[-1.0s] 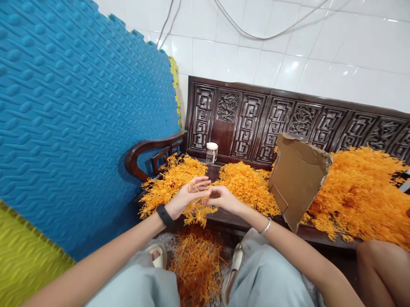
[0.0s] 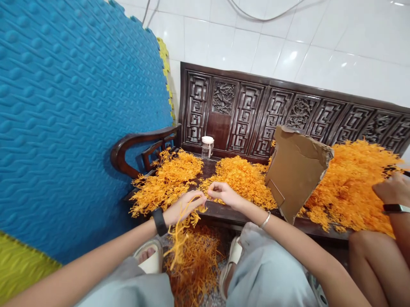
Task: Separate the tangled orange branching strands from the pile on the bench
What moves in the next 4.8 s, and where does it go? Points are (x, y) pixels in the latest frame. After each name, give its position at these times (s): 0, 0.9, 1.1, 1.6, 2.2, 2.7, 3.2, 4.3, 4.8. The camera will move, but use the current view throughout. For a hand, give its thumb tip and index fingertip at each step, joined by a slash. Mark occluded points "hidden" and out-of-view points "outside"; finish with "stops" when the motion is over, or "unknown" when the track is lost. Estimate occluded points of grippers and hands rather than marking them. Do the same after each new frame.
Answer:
orange branching strand bunch: (182, 229) (197, 232) (191, 245) (181, 233) (184, 223) (181, 229) (171, 232) (192, 221) (192, 221)
left hand: (209, 198)/(204, 208) (213, 191)/(207, 202) (210, 196)/(210, 210) (192, 192)/(197, 199) (194, 189)/(200, 192) (194, 191)/(195, 199) (197, 197)/(192, 210) (197, 176)/(195, 185) (197, 178)/(190, 191)
right hand: (205, 193)/(210, 194) (233, 157)/(235, 160) (245, 150)/(249, 153) (233, 169)/(234, 169) (206, 179)/(206, 186) (195, 203)/(201, 201) (200, 209)/(204, 212) (201, 178)/(209, 184) (224, 158)/(226, 165)

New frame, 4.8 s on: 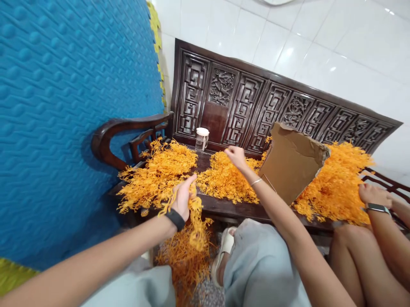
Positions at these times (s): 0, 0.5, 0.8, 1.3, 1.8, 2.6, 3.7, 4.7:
orange branching strand bunch: (194, 218) (189, 220) (187, 220) (186, 222) (189, 220) (184, 225) (183, 224) (177, 227)
left hand: (199, 173)/(191, 187) (198, 180)/(195, 189) (195, 177)/(194, 184) (194, 180)/(196, 183) (198, 183)/(197, 184) (202, 184)/(197, 192) (189, 176)/(187, 181) (190, 180)/(193, 181)
right hand: (224, 153)/(225, 160) (237, 162)/(236, 162) (235, 163)/(233, 162) (225, 162)/(224, 160) (199, 187)/(199, 187) (203, 190)/(205, 188) (240, 165)/(241, 165) (242, 166)/(240, 165)

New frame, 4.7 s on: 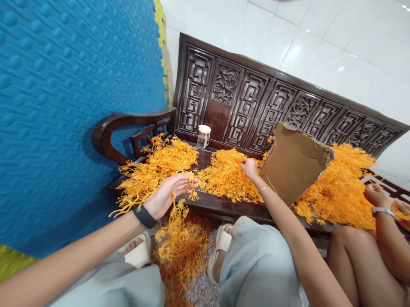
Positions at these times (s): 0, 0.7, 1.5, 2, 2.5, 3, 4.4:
orange branching strand bunch: (175, 223) (178, 220) (176, 219) (175, 228) (172, 219) (177, 220) (180, 238)
left hand: (189, 177)/(193, 178) (191, 184)/(193, 176) (197, 177)/(199, 184) (202, 187)/(201, 194) (200, 182)/(196, 185) (201, 176)/(190, 191) (212, 222)/(209, 235)
right hand: (243, 165)/(241, 163) (242, 160)/(236, 158) (198, 185)/(202, 186) (193, 200)/(200, 197) (200, 189)/(206, 188) (200, 191)/(201, 186) (218, 226)/(219, 224)

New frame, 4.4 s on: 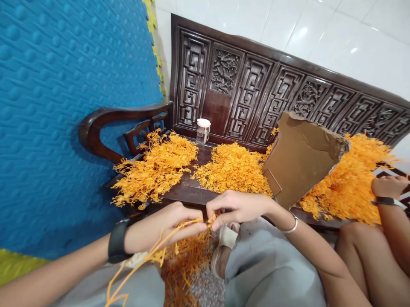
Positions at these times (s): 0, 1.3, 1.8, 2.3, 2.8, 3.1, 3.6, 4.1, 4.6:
orange branching strand bunch: (170, 247) (161, 265) (158, 239) (164, 231) (158, 248) (164, 251) (147, 254) (152, 255) (163, 243)
left hand: (207, 228)/(205, 241) (191, 242)/(182, 252) (198, 197)/(199, 200) (188, 177)/(187, 180) (200, 219)/(195, 210) (197, 200)/(190, 204) (198, 190)/(183, 211) (186, 180)/(167, 201) (192, 186)/(194, 184)
right hand: (214, 232)/(216, 229) (232, 185)/(235, 186) (216, 181)/(214, 181) (191, 209)/(197, 210) (199, 217)/(198, 218) (197, 205)/(200, 208) (191, 217)/(194, 221) (201, 222)/(211, 229) (221, 173)/(223, 172)

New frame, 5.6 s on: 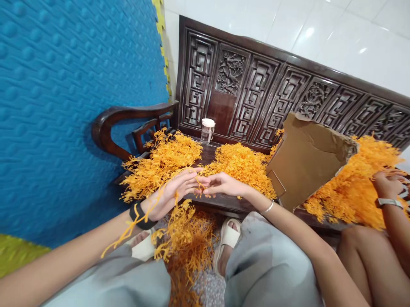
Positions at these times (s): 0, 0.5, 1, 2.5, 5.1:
orange branching strand bunch: (176, 223) (179, 226) (182, 232) (164, 239) (183, 235)
left hand: (198, 175)/(205, 171) (205, 179)/(198, 198) (209, 185)/(187, 206) (186, 180)/(175, 203) unknown
right hand: (204, 195)/(200, 193) (203, 205)/(205, 207) (214, 218)/(212, 216) (224, 184)/(221, 186) (217, 247)/(233, 237)

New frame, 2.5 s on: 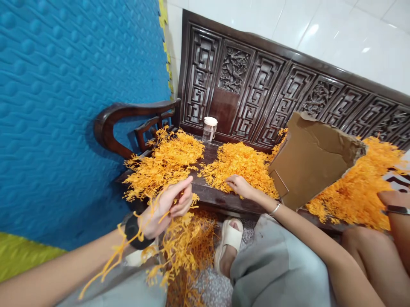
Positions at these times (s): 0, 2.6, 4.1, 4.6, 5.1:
orange branching strand bunch: (172, 240) (191, 236) (183, 247) (168, 263) (179, 256)
right hand: (227, 183)/(225, 185) (226, 250)/(241, 239) (219, 209)/(232, 215) (235, 175)/(237, 178) (233, 169)/(233, 170)

